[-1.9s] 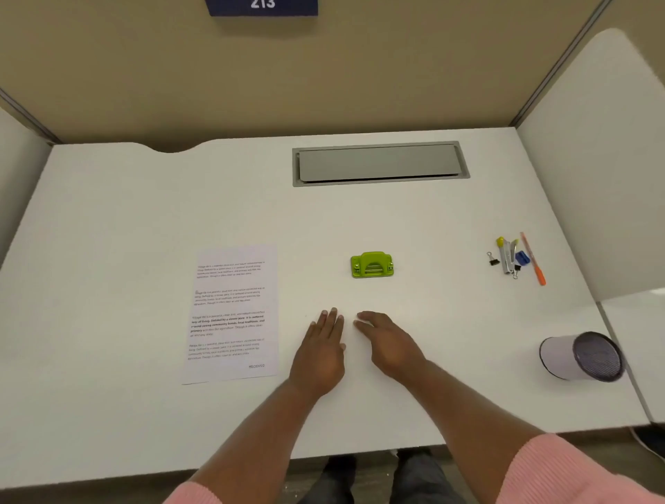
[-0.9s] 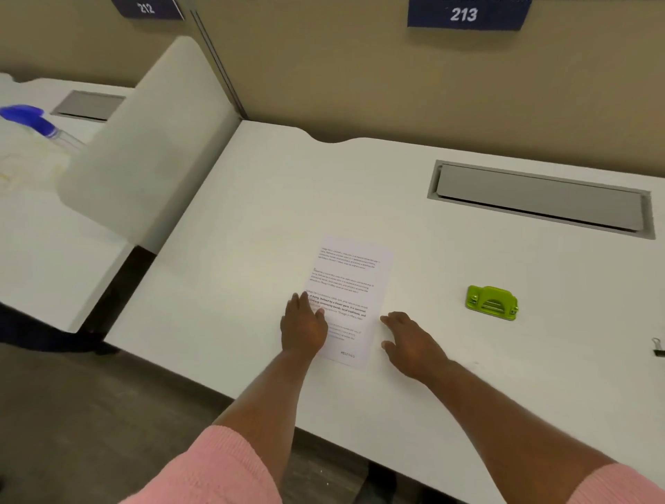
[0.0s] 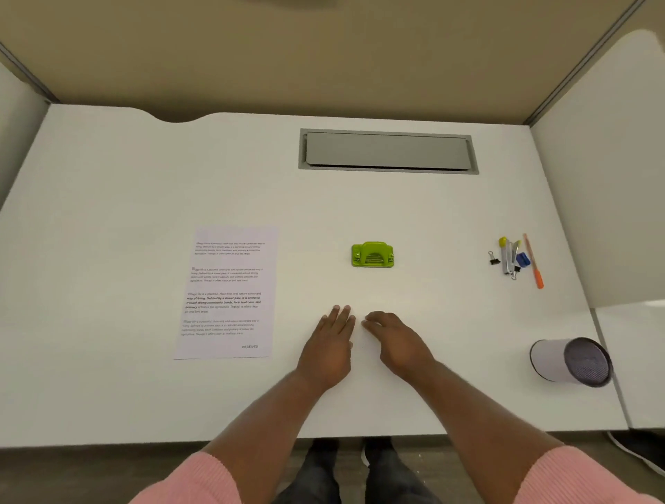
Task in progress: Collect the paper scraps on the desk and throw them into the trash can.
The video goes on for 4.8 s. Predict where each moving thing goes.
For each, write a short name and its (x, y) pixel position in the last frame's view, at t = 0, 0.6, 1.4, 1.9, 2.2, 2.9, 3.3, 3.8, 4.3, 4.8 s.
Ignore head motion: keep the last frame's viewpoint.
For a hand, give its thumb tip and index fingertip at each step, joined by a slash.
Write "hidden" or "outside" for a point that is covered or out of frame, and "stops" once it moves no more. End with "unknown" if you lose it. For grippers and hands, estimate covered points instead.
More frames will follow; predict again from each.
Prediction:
tiny white paper scraps: (359, 333) (359, 333) (422, 341) (413, 348) (410, 346) (502, 356) (636, 374) (616, 364) (591, 355) (389, 348)
left hand: (346, 340)/(351, 314) (415, 369)/(398, 325) (382, 349)/(378, 317) (378, 347)/(383, 346) (376, 351)/(380, 357) (485, 347)/(481, 347) (611, 363)/(601, 359) (596, 363)/(609, 365) (596, 366)/(607, 362) (514, 350)/(520, 344)
right hand: (387, 339)/(364, 319) (434, 352)/(437, 327) (398, 342)/(390, 317) (406, 370)/(400, 367) (407, 363)/(396, 363) (483, 358)/(479, 350) (603, 369)/(600, 360) (633, 379)/(616, 369) (625, 377)/(614, 367) (561, 358)/(555, 338)

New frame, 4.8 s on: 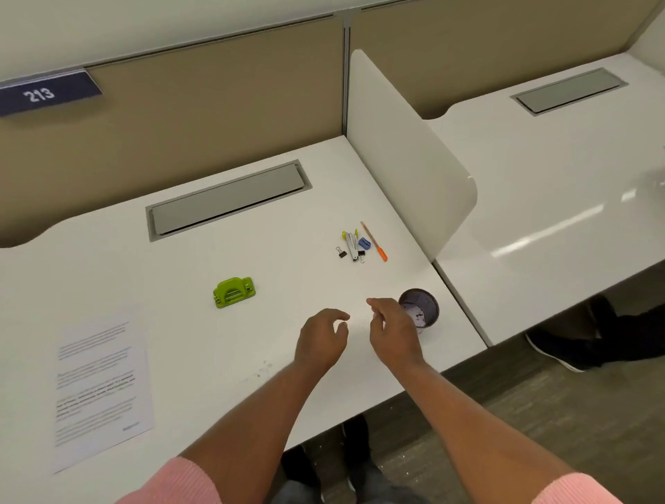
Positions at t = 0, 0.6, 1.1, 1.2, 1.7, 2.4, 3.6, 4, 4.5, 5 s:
tiny white paper scraps: (264, 368) (264, 368) (259, 379) (254, 375) (251, 378) (257, 376) (387, 294) (430, 292) (421, 295) (351, 318)
left hand: (342, 325)/(348, 317) (267, 393)/(238, 364) (262, 398)/(248, 366) (255, 396)/(237, 365) (248, 389)/(247, 378) (252, 380)/(258, 389) (382, 297)/(382, 302) (413, 296)/(426, 297) (411, 302)/(413, 296) (388, 314)/(378, 277)
right hand: (377, 315)/(369, 300) (333, 350)/(355, 321) (268, 390)/(264, 358) (269, 381)/(265, 351) (274, 380)/(264, 380) (275, 377)/(268, 382) (389, 301)/(389, 293) (437, 300)/(429, 296) (428, 305)/(422, 301) (392, 311)/(404, 278)

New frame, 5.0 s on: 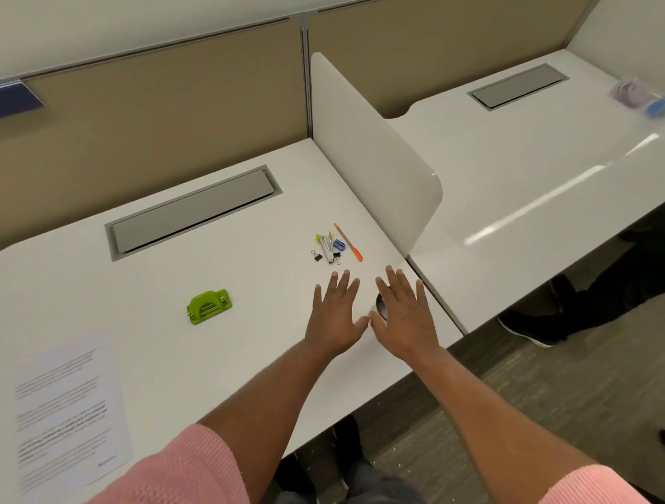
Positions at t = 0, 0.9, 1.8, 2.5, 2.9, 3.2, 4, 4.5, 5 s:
tiny white paper scraps: (331, 323) (206, 379) (206, 379) (206, 379) (206, 379) (196, 400) (207, 399) (206, 399) (240, 381)
left hand: (367, 314)/(355, 278) (229, 408)/(206, 366) (238, 422)/(222, 381) (241, 416)/(213, 379) (240, 419)/(212, 379) (235, 417)/(212, 380) (228, 413)/(211, 379) (227, 416)/(212, 380) (234, 406)/(218, 368)
right hand: (371, 311)/(380, 277) (255, 390)/(261, 345) (267, 382)/(279, 344) (254, 392)/(257, 356) (246, 394)/(239, 366) (247, 414)/(238, 391) (258, 407)/(241, 394) (266, 411)/(252, 410) (270, 382)/(263, 378)

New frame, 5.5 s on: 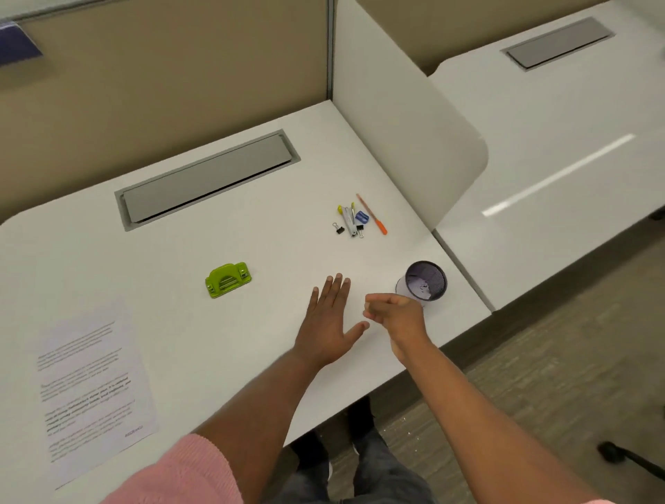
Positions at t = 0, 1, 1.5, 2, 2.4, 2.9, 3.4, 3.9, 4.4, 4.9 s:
tiny white paper scraps: (366, 310) (444, 264) (366, 308) (299, 344) (248, 373) (248, 373) (252, 363) (265, 363) (266, 363) (290, 323)
left hand: (369, 319)/(348, 278) (439, 298)/(415, 256) (422, 301)/(399, 258) (307, 351)/(279, 318) (246, 386)/(240, 372) (250, 375)/(249, 362) (263, 370)/(257, 358) (264, 365)/(268, 374) (260, 365)/(259, 375) (284, 325)/(285, 334)
right hand: (372, 304)/(371, 298) (442, 278)/(433, 273) (419, 279)/(416, 259) (329, 335)/(321, 328) (295, 361)/(291, 353) (283, 352)/(273, 345) (282, 354)/(273, 348) (296, 348)/(288, 343) (305, 339)/(297, 332) (344, 307)/(335, 297)

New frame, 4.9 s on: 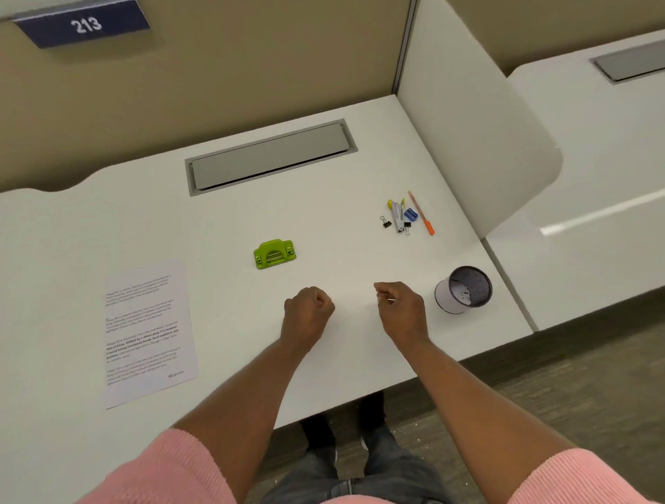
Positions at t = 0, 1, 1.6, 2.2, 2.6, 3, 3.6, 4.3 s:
tiny white paper scraps: (330, 302) (464, 283) (462, 292) stops
left hand: (325, 304)/(324, 312) (465, 280)/(463, 285) (466, 283)/(461, 278) (362, 288)/(361, 274) (276, 333)/(279, 310) (277, 342)/(275, 318) (276, 338)/(277, 315) (401, 314)/(382, 270)
right hand: (384, 297)/(376, 286) (453, 301)/(488, 271) (453, 302)/(499, 266) (385, 303)/(406, 259) (337, 331)/(338, 305) (316, 341)/(314, 333) (311, 341)/(313, 344) (414, 297)/(416, 293)

